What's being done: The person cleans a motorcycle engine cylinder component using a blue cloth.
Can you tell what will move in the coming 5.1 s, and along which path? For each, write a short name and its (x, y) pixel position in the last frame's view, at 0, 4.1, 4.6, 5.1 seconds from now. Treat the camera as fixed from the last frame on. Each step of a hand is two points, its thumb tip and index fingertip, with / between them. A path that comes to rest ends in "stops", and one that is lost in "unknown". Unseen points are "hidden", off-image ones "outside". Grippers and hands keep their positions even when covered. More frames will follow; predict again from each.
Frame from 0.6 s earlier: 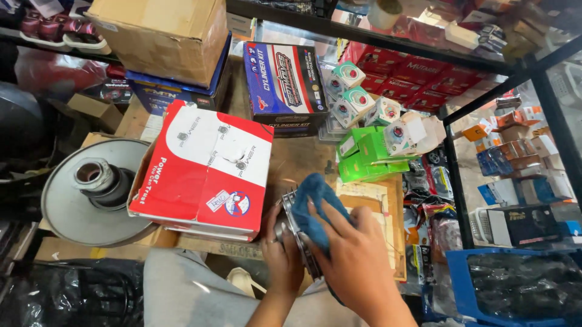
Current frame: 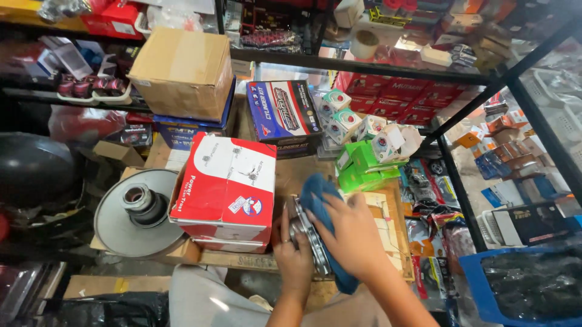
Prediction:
finned metal engine cylinder: (309, 234) (326, 239) (327, 245) (326, 234)
blue cloth: (326, 223) (349, 241) (350, 248) (351, 246)
right hand: (316, 222)/(318, 203) (340, 247)/(340, 218) (339, 251)/(340, 224) (347, 232)/(344, 225)

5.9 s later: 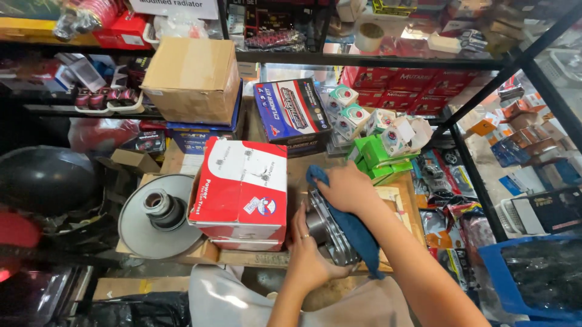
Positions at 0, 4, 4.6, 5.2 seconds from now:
finned metal engine cylinder: (329, 229) (321, 231) (321, 237) (322, 219)
blue cloth: (350, 225) (340, 224) (338, 231) (359, 250)
right hand: (317, 182)/(326, 181) (301, 191)/(307, 179) (307, 209)/(304, 188) (363, 280)/(343, 238)

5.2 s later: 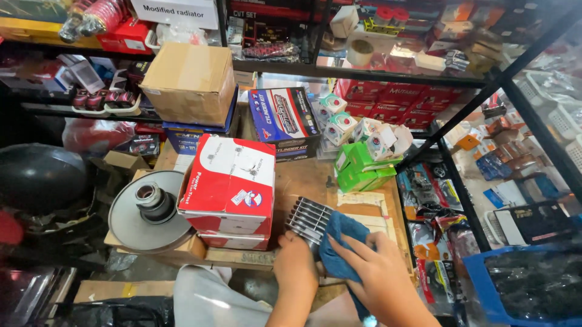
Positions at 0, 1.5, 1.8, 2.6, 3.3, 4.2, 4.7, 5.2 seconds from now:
finned metal engine cylinder: (312, 223) (302, 218) (299, 217) (322, 228) (309, 216) (304, 216) (297, 211) (304, 213)
blue cloth: (344, 250) (357, 236) (344, 231) (386, 242) (351, 233) (339, 224) (332, 219) (340, 228)
left hand: (301, 248)/(293, 240) (317, 262)/(289, 233) (319, 260)/(293, 235) (325, 258)/(291, 233) (322, 261)/(290, 230) (323, 259)/(302, 234) (305, 257)/(293, 243) (303, 250)/(300, 236)
right hand: (348, 279)/(330, 238) (356, 264)/(350, 225) (348, 255)/(338, 221) (391, 240)/(385, 221) (347, 252)/(344, 215) (338, 247)/(330, 210) (333, 242)/(326, 207) (296, 221)/(292, 203)

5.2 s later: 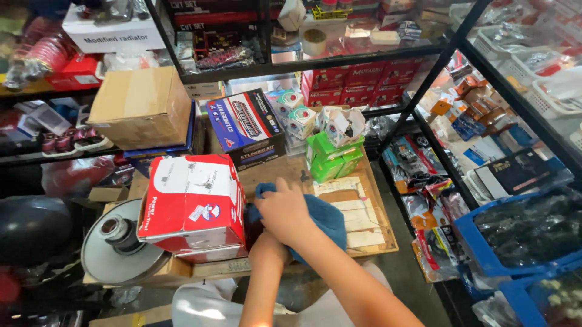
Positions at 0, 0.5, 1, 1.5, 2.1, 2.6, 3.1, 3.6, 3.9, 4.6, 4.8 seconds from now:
finned metal engine cylinder: (283, 210) (290, 210) (297, 217) (305, 225) (266, 206) (285, 212) (312, 219) (322, 218) (313, 213) (308, 216) (306, 210)
blue cloth: (314, 218) (321, 225) (311, 215) (364, 277) (309, 211) (302, 219) (337, 242) (334, 237) (340, 232) (344, 246) (337, 229)
left hand: (290, 245)/(285, 232) (293, 243)/(277, 233) (283, 235)/(280, 229) (307, 249)/(282, 226) (282, 245)/(273, 225) (298, 242)/(280, 182) (312, 247)/(291, 173) (325, 197)/(307, 175) (341, 203)/(331, 186) (341, 213)/(329, 189) (328, 195)/(326, 179)
right hand: (270, 220)/(263, 204) (333, 253)/(318, 212) (276, 217)/(265, 198) (373, 283)/(364, 251) (302, 237)/(298, 199) (305, 239)/(303, 213) (340, 249)/(345, 228) (335, 248)/(342, 227) (339, 244)/(345, 224) (353, 220)/(351, 217) (355, 210)/(357, 197)

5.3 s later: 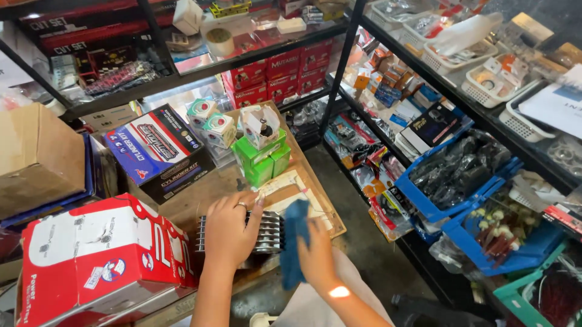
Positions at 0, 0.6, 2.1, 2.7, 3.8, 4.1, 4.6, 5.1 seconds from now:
finned metal engine cylinder: (247, 233) (243, 236) (237, 238) (241, 253) (269, 244) (266, 233) (259, 230) (270, 228)
blue cloth: (295, 242) (303, 234) (285, 236) (298, 245) (297, 262) (299, 261) (298, 256) (301, 251)
left hand: (261, 203)/(258, 201) (257, 205)/(257, 206) (258, 208)/(256, 208) (296, 272)/(276, 224) (275, 245)/(253, 220) (254, 225)/(243, 209) (251, 222)/(232, 196) (278, 197)/(261, 208)
right hand: (299, 241)/(301, 224) (303, 238)/(305, 225) (282, 245)/(286, 228) (296, 265)/(294, 240) (298, 260)/(298, 244) (298, 258)/(297, 245) (301, 258)/(301, 247) (306, 249)/(307, 243)

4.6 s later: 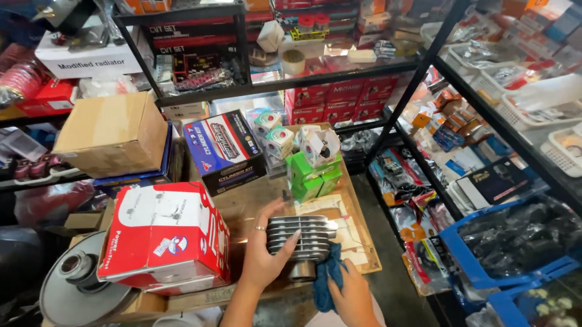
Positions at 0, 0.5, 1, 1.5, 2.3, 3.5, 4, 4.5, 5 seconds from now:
finned metal engine cylinder: (300, 243) (310, 243) (291, 240) (312, 243) (297, 253) (288, 264) (313, 252) (312, 237) (320, 242)
blue cloth: (327, 277) (331, 272) (308, 255) (330, 252) (316, 276) (318, 272) (324, 271) (501, 199) (494, 198)
left hand: (295, 233)/(282, 205) (323, 215)/(304, 222) (290, 210)/(288, 223) (300, 226)/(297, 228) (282, 231)/(282, 233) (278, 256)/(283, 249) (306, 235)/(301, 238) (305, 207)/(300, 218) (314, 221)/(308, 228)
right hand: (330, 280)/(332, 269) (337, 272)/(339, 266) (307, 271)/(309, 254) (329, 239)/(331, 228) (321, 264)/(323, 246) (316, 250)/(314, 240) (333, 246)/(339, 233) (497, 160)/(552, 144) (494, 153)/(546, 132)

